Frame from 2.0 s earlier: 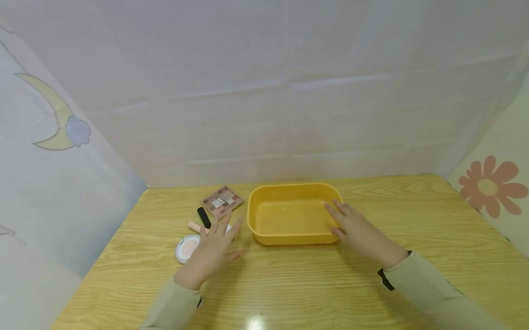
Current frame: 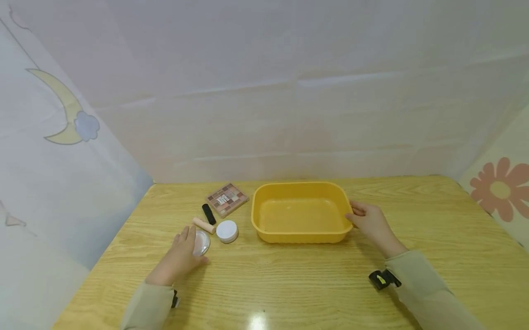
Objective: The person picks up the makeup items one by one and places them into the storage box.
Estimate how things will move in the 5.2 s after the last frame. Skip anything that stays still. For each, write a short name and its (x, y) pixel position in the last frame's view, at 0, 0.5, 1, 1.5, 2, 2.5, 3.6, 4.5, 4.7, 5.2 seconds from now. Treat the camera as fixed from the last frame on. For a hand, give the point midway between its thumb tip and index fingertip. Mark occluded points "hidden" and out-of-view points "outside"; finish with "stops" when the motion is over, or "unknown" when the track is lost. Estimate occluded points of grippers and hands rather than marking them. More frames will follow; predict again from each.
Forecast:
round pink powder compact with clear lid: (196, 245) (196, 245) (196, 243) (197, 243) (196, 243) (197, 242) (203, 237) (214, 238) (216, 238) (219, 237)
left hand: (205, 244) (205, 245) (203, 245) (203, 244) (202, 245) (203, 245) (211, 240) (220, 240) (222, 239) (224, 238)

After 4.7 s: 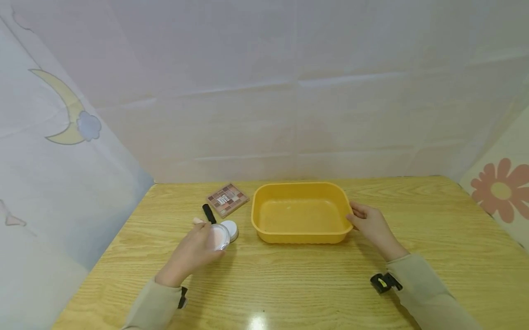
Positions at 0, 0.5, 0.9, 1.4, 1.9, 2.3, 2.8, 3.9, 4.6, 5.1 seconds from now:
round pink powder compact with clear lid: (216, 237) (218, 236) (223, 234) (226, 234) (228, 233) (230, 230) (234, 228) (243, 221) (250, 218) (254, 217)
left hand: (222, 239) (224, 237) (227, 238) (233, 236) (235, 232) (238, 229) (242, 228) (255, 218) (258, 217) (263, 217)

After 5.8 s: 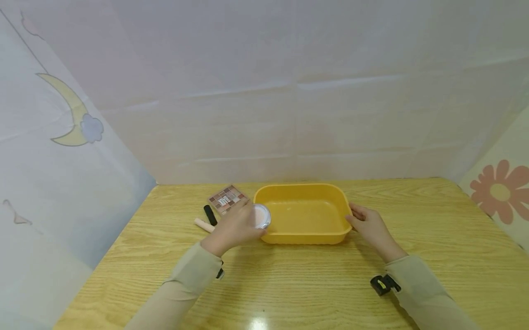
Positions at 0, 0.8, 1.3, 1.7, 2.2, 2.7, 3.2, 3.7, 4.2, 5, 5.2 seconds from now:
round pink powder compact with clear lid: (257, 217) (262, 216) (264, 216) (267, 215) (272, 216) (276, 215) (279, 215) (282, 214) (286, 214) (294, 213) (295, 214)
left hand: (265, 219) (270, 221) (272, 224) (276, 221) (281, 219) (284, 220) (288, 219) (291, 218) (295, 220) (302, 221) (304, 220)

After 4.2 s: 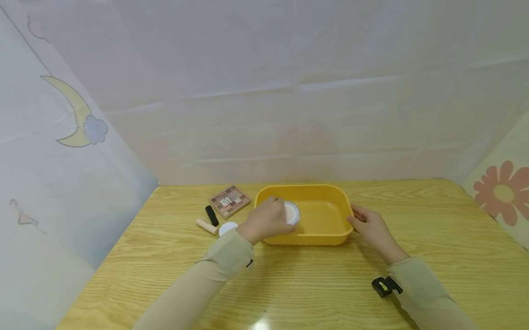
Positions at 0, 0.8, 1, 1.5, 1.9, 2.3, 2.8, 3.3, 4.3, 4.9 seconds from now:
round pink powder compact with clear lid: (287, 214) (294, 214) (296, 214) (300, 212) (304, 213) (309, 213) (313, 215) (318, 214) (324, 217) (326, 220)
left hand: (296, 221) (303, 221) (305, 221) (308, 222) (313, 224) (317, 224) (320, 227) (323, 226) (330, 226) (330, 225)

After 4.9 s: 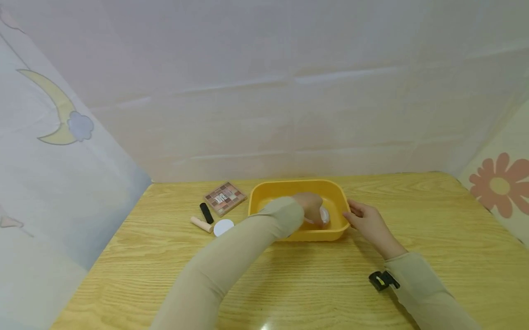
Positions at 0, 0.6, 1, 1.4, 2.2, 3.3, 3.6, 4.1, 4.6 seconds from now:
left hand: (326, 221) (331, 222) (331, 222) (329, 227) (330, 220) (316, 217) (314, 217) (305, 217) (296, 217)

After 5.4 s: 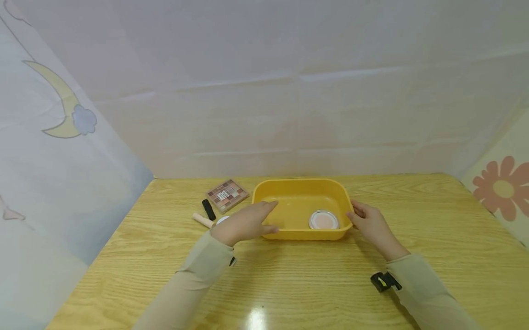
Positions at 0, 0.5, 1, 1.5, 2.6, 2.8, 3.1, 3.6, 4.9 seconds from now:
left hand: (284, 216) (278, 218) (274, 222) (266, 222) (253, 223) (251, 223) (248, 224) (244, 225) (239, 227)

